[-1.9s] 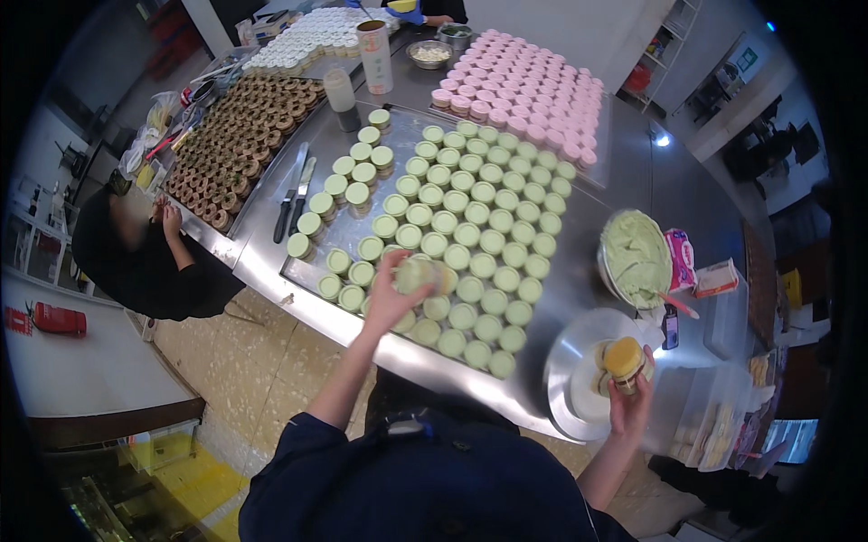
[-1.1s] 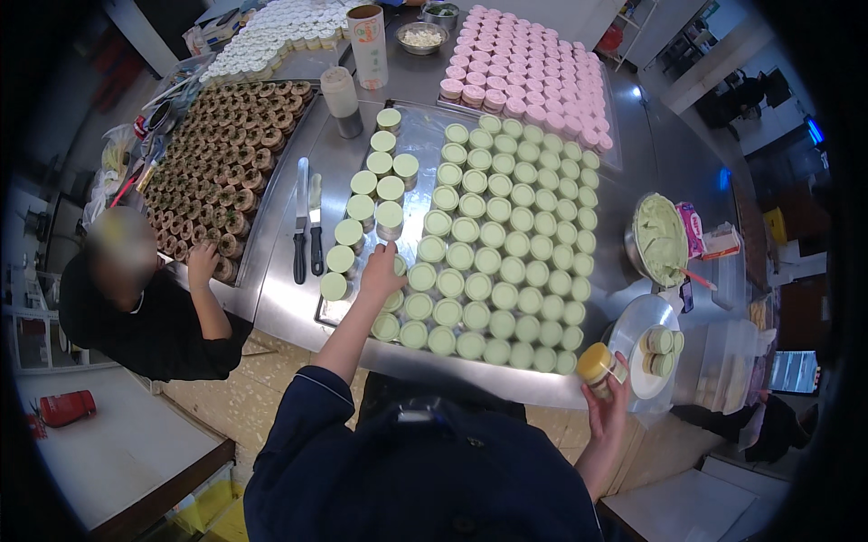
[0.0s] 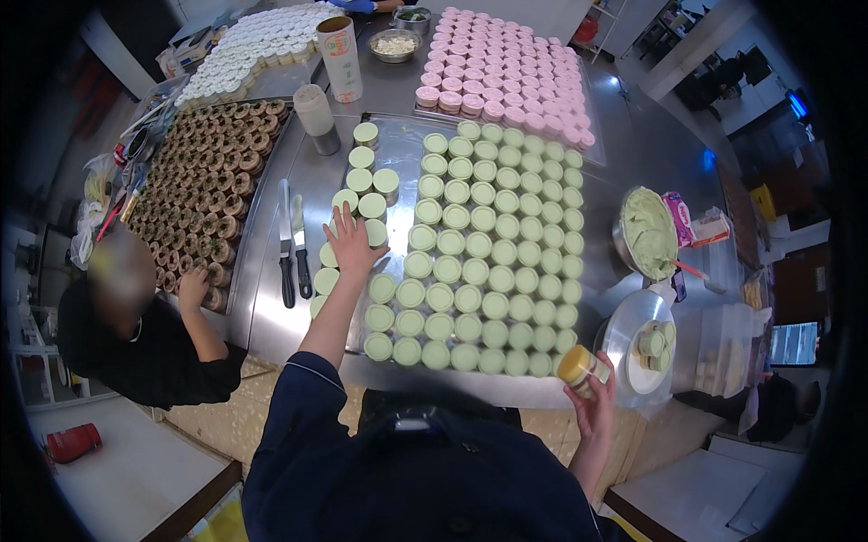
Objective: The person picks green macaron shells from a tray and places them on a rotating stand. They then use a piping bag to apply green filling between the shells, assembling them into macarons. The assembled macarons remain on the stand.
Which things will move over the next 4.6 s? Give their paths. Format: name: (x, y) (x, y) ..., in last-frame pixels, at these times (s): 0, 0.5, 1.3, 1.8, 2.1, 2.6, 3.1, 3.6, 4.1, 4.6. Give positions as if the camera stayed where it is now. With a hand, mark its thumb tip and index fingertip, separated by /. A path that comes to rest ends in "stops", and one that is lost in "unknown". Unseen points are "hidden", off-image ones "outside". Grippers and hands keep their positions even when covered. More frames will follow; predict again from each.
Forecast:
green-topped dessert cup: (582, 370) (514, 312) (382, 259) (388, 262) stops
green-topped dessert cup: (373, 234) (368, 235) (295, 332) (298, 336) (295, 350) (306, 327) (461, 307) (524, 339) (527, 347) (593, 328)
green-topped dessert cup: (372, 206) (372, 206) (372, 206) (372, 206) (372, 207) (469, 227) (687, 379) (677, 334) (661, 329) (661, 329)
left hand: (383, 249)/(360, 224) (380, 247)/(356, 228) (308, 340)/(281, 327) (311, 345)/(283, 331) (309, 358)/(278, 343) (314, 340)/(289, 318) (460, 325)/(442, 287) (526, 356)/(508, 323) (530, 362)/(510, 333) (590, 344)/(586, 306)
right hand: (593, 375)/(601, 353) (528, 313)/(530, 292) (384, 258)/(385, 248) (386, 230)/(393, 207) (367, 223)/(384, 193) (463, 234)/(502, 217) (679, 380)/(701, 387) (669, 348)/(689, 310) (661, 354)/(684, 315) (642, 360)/(670, 343)

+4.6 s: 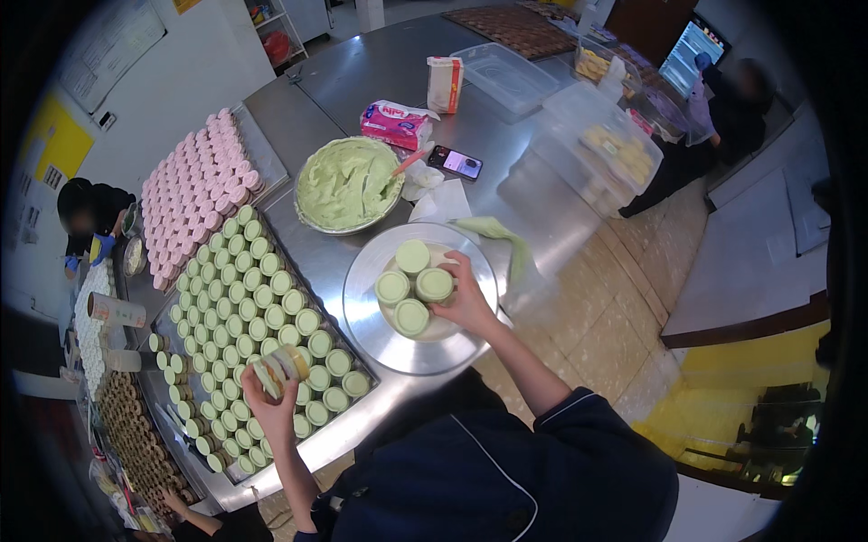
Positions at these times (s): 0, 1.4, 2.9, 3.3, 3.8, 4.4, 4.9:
green-topped dessert cup: (392, 287) (392, 287) (180, 407) (196, 391) stops
green-topped dessert cup: (434, 285) (543, 328) (383, 327) (330, 367) (318, 369) (331, 371) (342, 368)
green-topped dessert cup: (279, 370) (403, 259) hidden hidden hidden hidden hidden
left hand: (293, 381)/(257, 361) (364, 262)/(360, 228) (199, 400)/(184, 395) (223, 387)/(203, 377) (217, 395)/(208, 388) (237, 407)/(212, 399) (232, 406)/(200, 395)
right hand: (431, 306)/(448, 255) (530, 340)/(574, 307) (390, 342)/(422, 284) (335, 382)/(363, 330) (320, 382)/(345, 332) (331, 387)/(358, 336) (342, 381)/(368, 335)

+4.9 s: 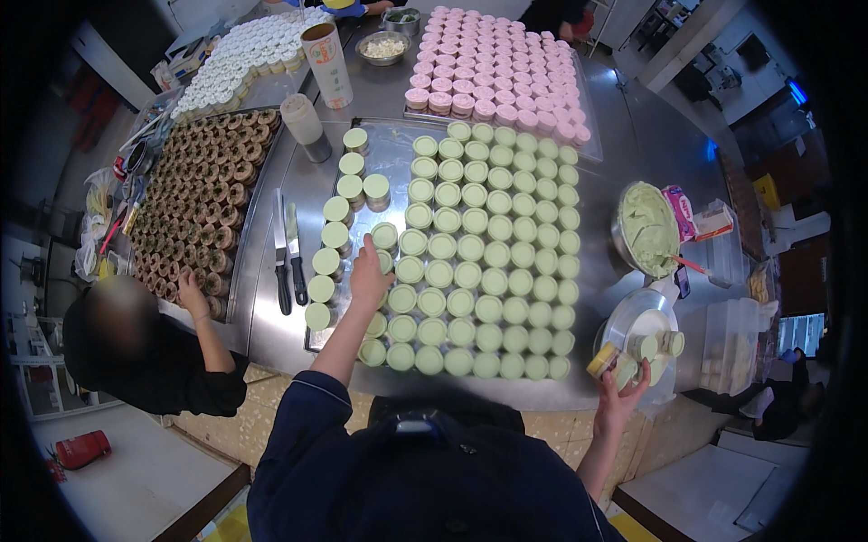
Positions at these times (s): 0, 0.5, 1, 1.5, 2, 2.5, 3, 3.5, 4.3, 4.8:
green-topped dessert cup: (612, 364) (605, 359) (426, 216) (364, 208) (384, 211) stops
green-topped dessert cup: (376, 190) (376, 190) (376, 190) (376, 190) (376, 190) (377, 192) (381, 188) (526, 199) (692, 372) (663, 347)
green-topped dessert cup: (317, 316) (317, 316) (317, 316) (317, 316) (317, 316) (317, 316) (317, 316) (317, 318) (320, 343) (611, 333)
left hand: (391, 276)/(368, 236) (388, 276)/(362, 231) (340, 373)/(340, 365) (379, 419)/(378, 420) (382, 415)/(381, 415) (383, 414)/(383, 415) (340, 397)/(334, 393) (335, 330)/(295, 307) (313, 333)/(297, 327) (580, 337)/(580, 303)
right hand: (608, 374)/(646, 359) (597, 371)/(636, 351) (427, 233)/(434, 202) (386, 223)/(361, 217) (402, 218)/(385, 217) (393, 204)/(380, 191) (380, 202)/(388, 175) (513, 216)/(532, 194) (681, 370)/(695, 368) (641, 351)/(662, 336)

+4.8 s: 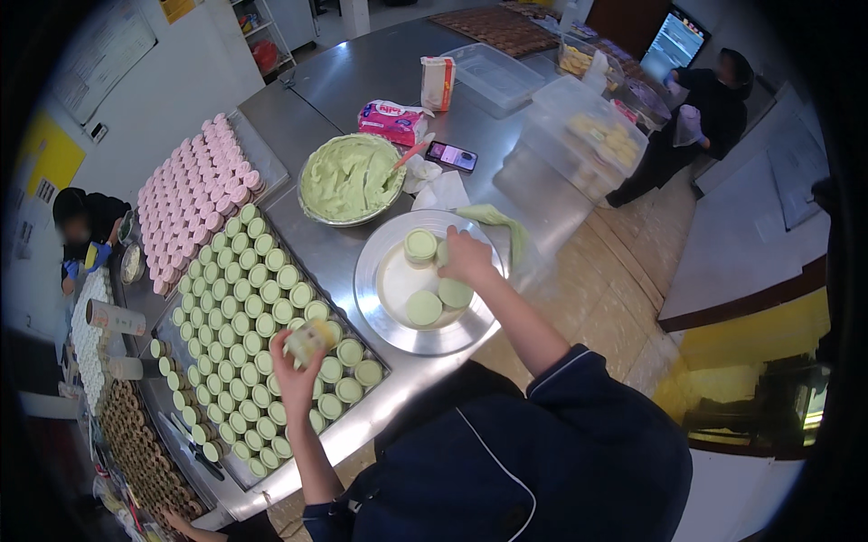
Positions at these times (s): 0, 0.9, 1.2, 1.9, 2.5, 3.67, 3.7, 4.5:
green-topped dessert cup: (420, 247) (422, 235) (472, 201) (522, 212) (251, 328) (186, 359) stops
green-topped dessert cup: (311, 340) (399, 269) (421, 269) (423, 275) hidden hidden hidden hidden
green-topped dessert cup: (213, 451) (213, 451) (213, 451) (213, 451) (213, 451) (218, 456) (218, 458) (239, 501)
green-topped dessert cup: (201, 434) (201, 434) (201, 434) (201, 434) (201, 434) (201, 434) (201, 434) (174, 429)
left hand: (321, 354)/(292, 332) (401, 297)/(405, 262) (410, 291)/(426, 253) (406, 286)/(419, 257) (272, 471)/(254, 467) (231, 448)/(208, 456) (230, 449)/(210, 459) (250, 500)/(227, 510)
right hand: (441, 277)/(454, 237) (422, 254)/(412, 205) (472, 211)/(484, 162) (521, 220)/(539, 179) (258, 331)/(241, 310) (197, 390)/(179, 391) (201, 399)/(181, 403) (189, 437)/(169, 421)

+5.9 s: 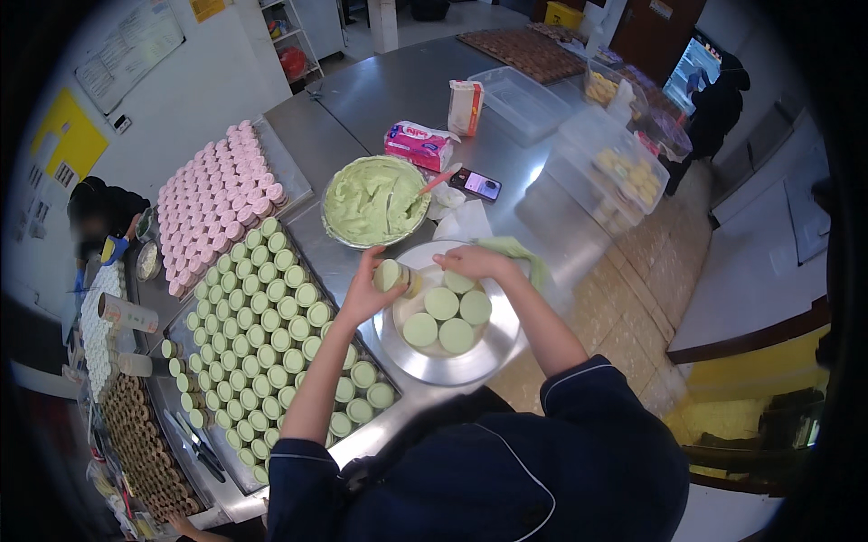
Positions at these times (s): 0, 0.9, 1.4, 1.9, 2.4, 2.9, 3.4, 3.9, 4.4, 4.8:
green-topped dessert cup: (396, 278) (411, 286) (410, 304) (417, 313) (423, 324) (428, 325) hidden hidden hidden hidden
green-topped dessert cup: (460, 279) (469, 288) (465, 285) (470, 293) (468, 275) stops
green-topped dessert cup: (196, 418) (196, 418) (196, 418) (196, 418) (196, 418) (196, 418) (196, 418) (202, 418) (199, 425) (217, 444)
left hand: (403, 288)/(382, 248) (416, 293)/(414, 276) (399, 323)/(407, 289) (415, 347)/(410, 301) (422, 346)/(415, 309) (430, 344)/(416, 313) (375, 381)/(356, 357) (218, 418)/(187, 424) (209, 419)/(194, 433) (239, 447)/(205, 448)
right hand: (432, 259)/(447, 264) (434, 263)/(466, 276) (486, 269)/(472, 277) (485, 285)/(469, 278) (506, 343)/(500, 299) (509, 315)/(513, 279) (428, 268)/(417, 267) (352, 341)/(344, 345) (427, 373)/(413, 374) (535, 366)/(554, 350)

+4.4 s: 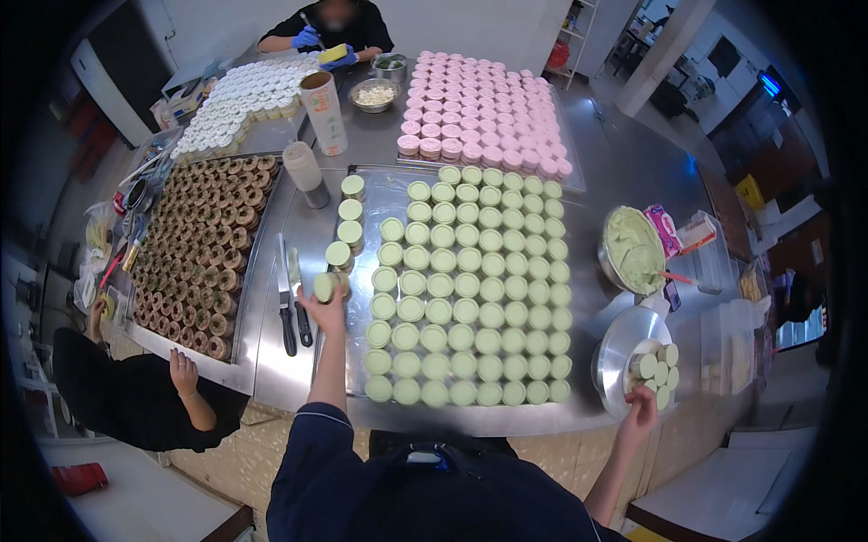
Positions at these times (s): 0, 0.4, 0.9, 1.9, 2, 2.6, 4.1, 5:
green-topped dessert cup: (330, 286) (417, 343) (645, 337) (683, 349) stops
piping bag of green cream: (670, 357) (670, 357) (670, 357) (670, 357) (670, 357) (670, 357) (656, 346) (654, 391)
white paper tissue: (658, 312) (658, 312) (658, 312) (658, 312) (658, 312) (658, 312) (658, 312) (659, 361)
left hand: (340, 286)/(299, 283) (407, 353)/(358, 325) (611, 341)/(604, 296) (629, 370)/(637, 328) (628, 369)/(633, 327) (604, 366)/(609, 342) (590, 368)/(590, 344) (614, 417)/(611, 403)
right hand: (637, 398)/(635, 394) (632, 437)/(645, 435) (629, 415)/(637, 399) (649, 398)/(655, 381) (649, 398)/(656, 382) (641, 391)/(649, 381) (653, 346)/(639, 353) (650, 385)/(642, 386)

